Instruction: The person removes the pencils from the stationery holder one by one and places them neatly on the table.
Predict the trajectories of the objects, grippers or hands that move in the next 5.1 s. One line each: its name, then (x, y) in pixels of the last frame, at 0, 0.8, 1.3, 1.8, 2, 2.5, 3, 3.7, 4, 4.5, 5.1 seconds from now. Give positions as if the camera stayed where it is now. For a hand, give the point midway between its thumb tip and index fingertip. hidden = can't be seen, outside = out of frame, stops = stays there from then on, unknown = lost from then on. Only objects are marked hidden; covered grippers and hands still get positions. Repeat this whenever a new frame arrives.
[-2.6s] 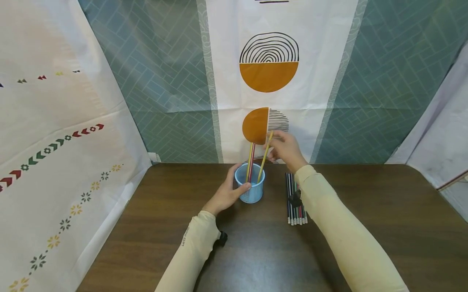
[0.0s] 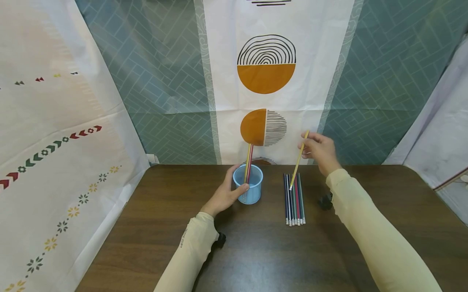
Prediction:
yellow pencil: (299, 160) (312, 189) (308, 195) (305, 196) stops
right hand: (302, 138) (310, 163) (305, 171) (302, 172) (302, 173) (302, 175) (299, 173) (271, 154) (255, 151) (248, 157) (253, 154)

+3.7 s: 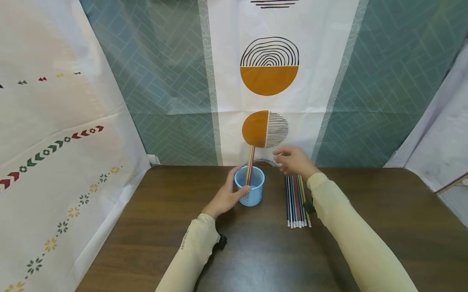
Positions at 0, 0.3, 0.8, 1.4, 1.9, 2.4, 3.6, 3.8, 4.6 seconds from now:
red patterned pencil: (252, 165) (252, 165) (252, 166) (256, 164) (260, 162) (262, 157) (280, 153) (282, 155) (298, 169)
right hand: (272, 156) (256, 153) (250, 159) (255, 156) (261, 148) (259, 139) (282, 128) (285, 130) (297, 144)

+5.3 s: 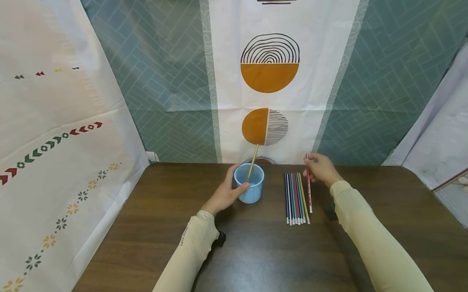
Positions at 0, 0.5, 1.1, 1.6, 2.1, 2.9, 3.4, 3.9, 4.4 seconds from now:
red patterned pencil: (309, 183) (309, 194) (307, 198) stops
right hand: (305, 159) (304, 174) (302, 176) (301, 177) (301, 176) (272, 162) (251, 157) (250, 154) (254, 144)

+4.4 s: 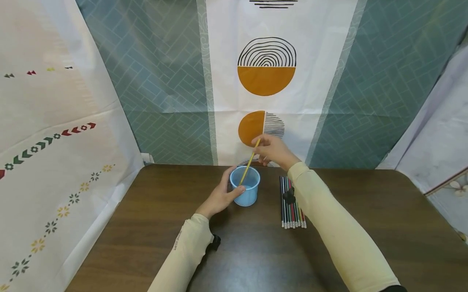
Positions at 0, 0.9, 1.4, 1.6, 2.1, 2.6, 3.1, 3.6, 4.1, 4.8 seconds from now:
yellow pencil: (250, 161) (258, 157) (265, 159) (267, 160) (273, 166) (287, 173) (301, 181) (306, 190) (304, 199) (304, 201)
right hand: (250, 146) (260, 133) (264, 133) (264, 134) (267, 142) (279, 149) (296, 154) (302, 165) (300, 175) (299, 178)

